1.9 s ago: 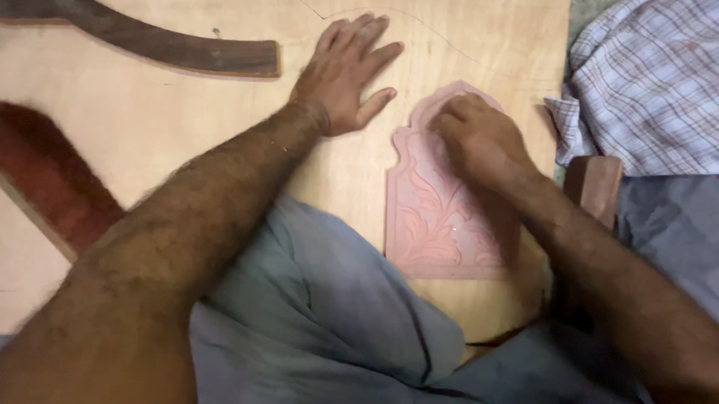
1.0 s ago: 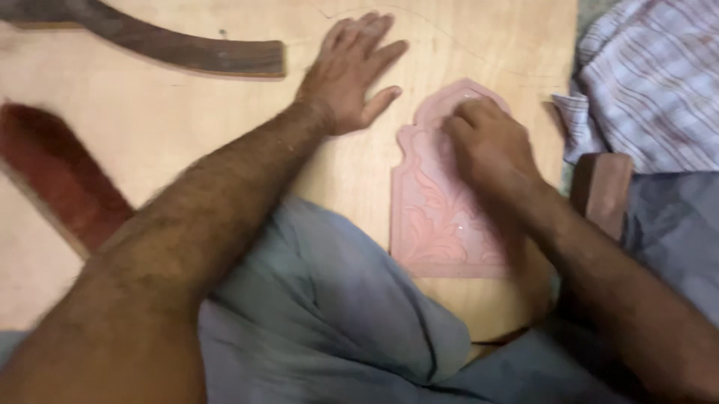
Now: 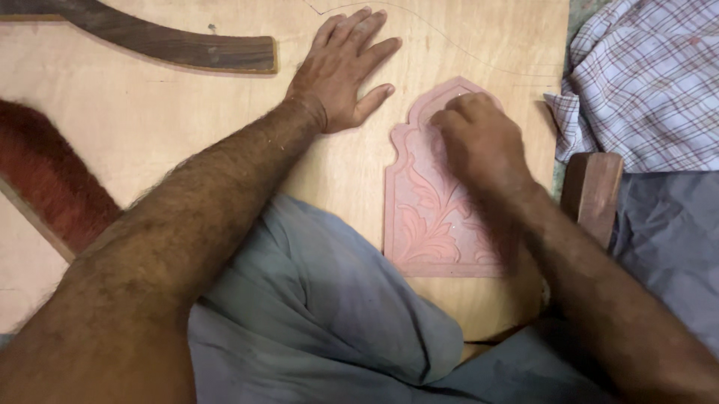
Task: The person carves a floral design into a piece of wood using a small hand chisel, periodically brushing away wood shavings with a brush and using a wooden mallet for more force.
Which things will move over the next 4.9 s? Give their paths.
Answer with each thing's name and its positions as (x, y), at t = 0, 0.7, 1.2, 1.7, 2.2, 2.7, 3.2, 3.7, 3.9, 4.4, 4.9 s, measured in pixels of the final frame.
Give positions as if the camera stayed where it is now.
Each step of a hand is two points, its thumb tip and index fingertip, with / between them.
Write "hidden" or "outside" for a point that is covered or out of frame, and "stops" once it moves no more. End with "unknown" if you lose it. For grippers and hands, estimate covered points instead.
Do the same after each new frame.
small piece of sandpaper: hidden hidden hidden hidden (447, 117) (469, 138) (491, 160) (512, 180) (522, 188) (473, 162) (457, 106)
right hand: (448, 132)/(438, 121) (445, 135)/(437, 126) (451, 136)/(439, 124) (445, 140)/(436, 131) (461, 116)/(458, 111) (444, 136)/(434, 126) (445, 138)/(437, 128) (522, 182)/(521, 180) (528, 193)/(521, 179) (477, 166)/(477, 164) (455, 110)/(464, 108)

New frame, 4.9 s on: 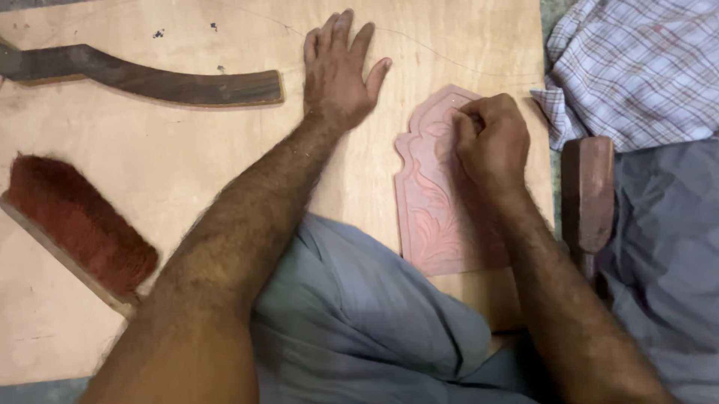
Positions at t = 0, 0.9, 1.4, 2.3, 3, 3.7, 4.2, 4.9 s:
right hand: (455, 115)/(463, 113) (450, 120)/(454, 124) (455, 116)/(458, 123) (449, 113)/(453, 121) (454, 117)/(459, 127) (449, 113)/(454, 121) (458, 118)/(463, 122) (445, 115)/(450, 119)

